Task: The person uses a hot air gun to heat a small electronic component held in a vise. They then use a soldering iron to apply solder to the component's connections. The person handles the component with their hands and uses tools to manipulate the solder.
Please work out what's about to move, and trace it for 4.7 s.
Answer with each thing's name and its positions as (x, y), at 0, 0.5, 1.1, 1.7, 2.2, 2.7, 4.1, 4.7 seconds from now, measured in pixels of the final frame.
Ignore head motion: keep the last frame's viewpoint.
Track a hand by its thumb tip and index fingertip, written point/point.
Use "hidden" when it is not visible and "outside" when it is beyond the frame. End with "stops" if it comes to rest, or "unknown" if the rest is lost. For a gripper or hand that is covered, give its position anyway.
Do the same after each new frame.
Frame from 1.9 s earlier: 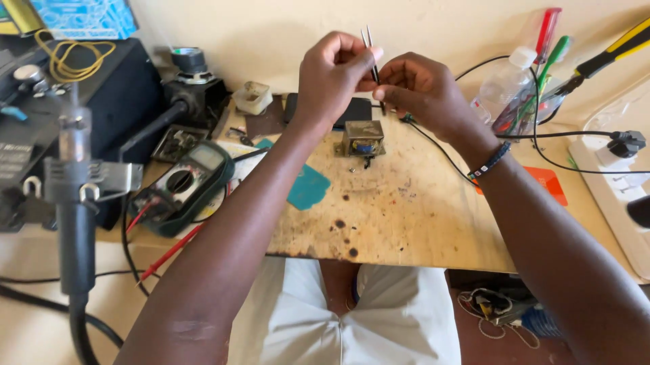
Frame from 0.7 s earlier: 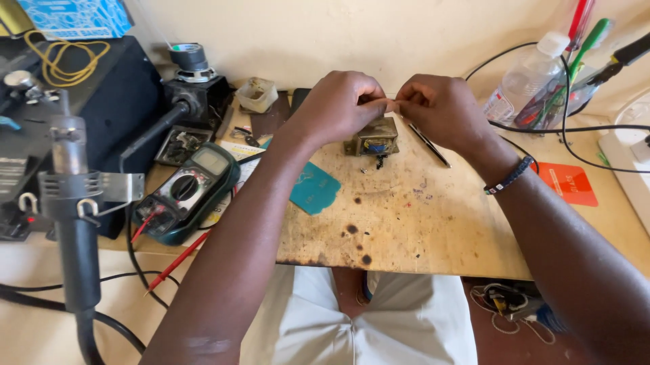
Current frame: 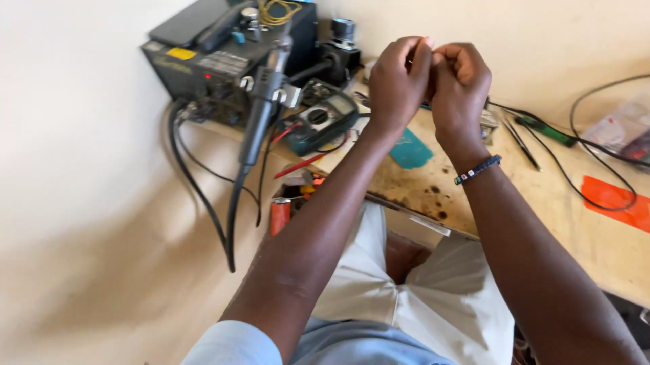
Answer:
small metal transformer: (487, 127) (487, 127) (487, 127) (487, 127) (487, 127) (487, 127) (479, 113) (492, 66)
left hand: (426, 41)/(429, 52) (339, 12)/(337, 44) (200, 89)/(195, 88) (200, 107)/(195, 85) (200, 100)/(194, 87) (372, 64)/(377, 67) (470, 127)/(472, 112) (502, 86)/(487, 76)
right hand: (435, 57)/(431, 65) (392, 86)/(386, 95) (332, 61)/(317, 79) (312, 85)/(302, 89) (330, 73)/(321, 81) (484, 52)/(471, 79) (501, 136)/(497, 136) (530, 116)/(516, 118)

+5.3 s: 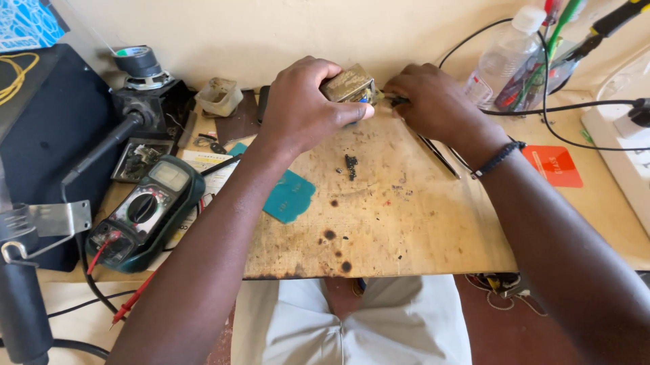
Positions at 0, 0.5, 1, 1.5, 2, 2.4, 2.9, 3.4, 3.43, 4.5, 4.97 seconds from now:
small metal transformer: (350, 87) (376, 78) (407, 86) (377, 99) stops
small black circuit board: (351, 166) (351, 166) (351, 166) (351, 166) (339, 156) (346, 112) (339, 78) (339, 73) stops
green and black screwdriver: (400, 100) (427, 119) (471, 140) stops
left hand: (371, 109)/(347, 84) (390, 103)/(368, 66) (401, 102)/(398, 84) (367, 71)/(371, 52) (344, 88)/(350, 99) (338, 91)/(348, 93) (328, 66)/(337, 56) (325, 65)/(340, 63) (325, 66)/(339, 62) (326, 67)/(345, 60) (326, 68)/(345, 59)
right hand: (397, 106)/(385, 93) (433, 103)/(421, 106) (425, 102)/(423, 105) (380, 145)/(372, 138) (355, 147)/(346, 149) (347, 106)/(341, 92) (338, 101)/(347, 78) (349, 86)/(348, 70) (350, 85)/(348, 69) (353, 81)/(352, 66) (354, 80)/(351, 65)

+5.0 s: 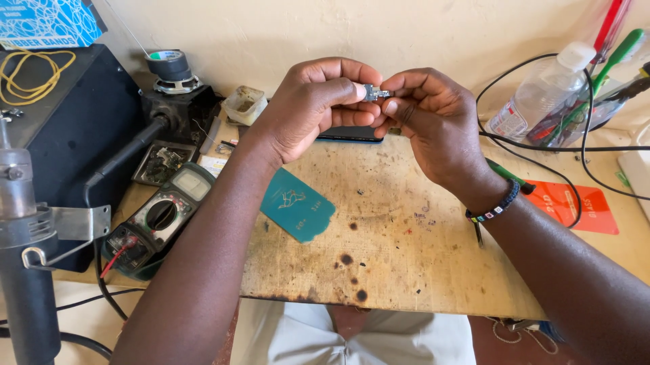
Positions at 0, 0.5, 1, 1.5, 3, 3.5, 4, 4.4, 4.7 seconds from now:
small black circuit board: (376, 93) (377, 94) (377, 97) (378, 96) hidden (370, 106) stops
black corded soldering iron: (129, 150) (129, 150) (129, 150) (129, 150) (129, 150) (131, 151) (133, 152) (129, 184) (135, 184)
left hand: (360, 91)/(379, 82) (360, 91)/(380, 84) (367, 109)/(375, 78) (366, 107)/(377, 76) (318, 109)/(323, 105) (361, 102)/(358, 108) stops
right hand: (386, 104)/(385, 89) (384, 104)/(385, 90) (385, 105)/(390, 83) (385, 104)/(389, 90) (314, 85)/(314, 71) (119, 168)/(111, 161) (138, 175)/(115, 179) (117, 218)/(84, 220) (131, 213)/(104, 217)

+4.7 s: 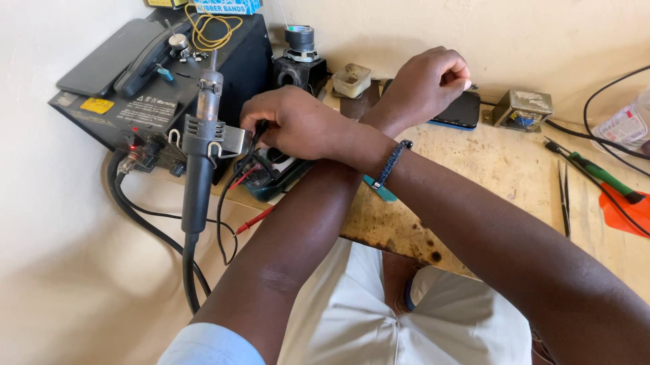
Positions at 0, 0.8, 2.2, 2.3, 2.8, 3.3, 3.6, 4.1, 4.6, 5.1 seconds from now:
small black circuit board: (474, 87) (480, 75) hidden hidden hidden hidden hidden (463, 41) (452, 71) (454, 94)
black corded soldering iron: (261, 127) (333, 40) (404, 55) (405, 51) (403, 50) (405, 53) (423, 30) (582, 76) (562, 104) (567, 107)
left hand: (465, 81)/(462, 86) (469, 77)/(468, 81) (511, 106)/(514, 109) (512, 102)/(508, 111) (515, 102)/(518, 102) (505, 99)/(510, 103) (504, 87)/(513, 78) (455, 44)/(460, 46) (442, 79)/(442, 80) (447, 105)/(451, 106)
right hand: (263, 144)/(249, 140) (324, 34)/(318, 22) (392, 59)/(398, 73) (393, 59)/(396, 70) (384, 68)/(385, 68) (388, 67)/(384, 71) (415, 25)/(412, 27) (577, 57)/(579, 55) (552, 83)/(554, 91) (554, 82)/(549, 98)

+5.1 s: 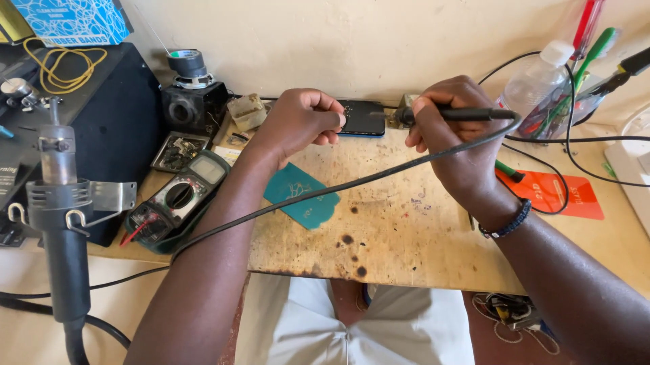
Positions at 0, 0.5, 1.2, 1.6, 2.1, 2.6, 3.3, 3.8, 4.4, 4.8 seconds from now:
small black circuit board: (346, 112) (366, 155) (341, 111) (346, 119) (343, 123) (350, 139) (352, 145) stops
black corded soldering iron: (442, 115) (434, 121) (447, 54) (433, 80) (439, 96) (426, 108) (417, 115) (423, 115) (419, 117) (417, 117)
left hand: (341, 123)/(346, 122) (358, 154)/(361, 160) (334, 125)/(343, 118) (346, 130)/(349, 111) (342, 134)/(345, 116) (348, 143)/(351, 129) (349, 146)/(353, 142) (349, 145)/(352, 147) (348, 146)/(353, 142) (348, 146)/(354, 139)
right hand: (420, 97)/(420, 112) (413, 102)/(410, 113) (427, 42)/(424, 62) (409, 74)/(415, 79) (407, 102)/(417, 99) (400, 115)/(409, 111) (393, 127)/(397, 121) (397, 128)/(403, 120) (393, 130)/(399, 122) (391, 132)/(396, 126)

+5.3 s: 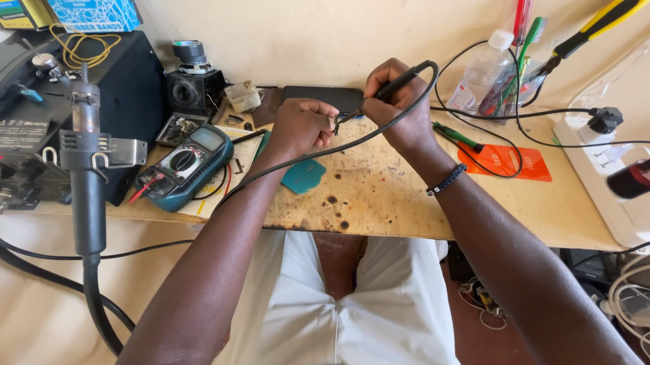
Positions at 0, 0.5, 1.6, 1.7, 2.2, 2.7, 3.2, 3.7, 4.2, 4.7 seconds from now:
black corded soldering iron: (388, 89) (387, 89) (400, 72) (396, 75) (398, 81) (395, 86) (392, 88) stops
right hand: (368, 102)/(370, 97) (369, 103)/(369, 98) (379, 76)/(385, 74) (380, 81)/(386, 75) (381, 92)/(379, 89) (376, 89)/(377, 93) (374, 92)/(374, 94) (373, 95)/(373, 96) stops

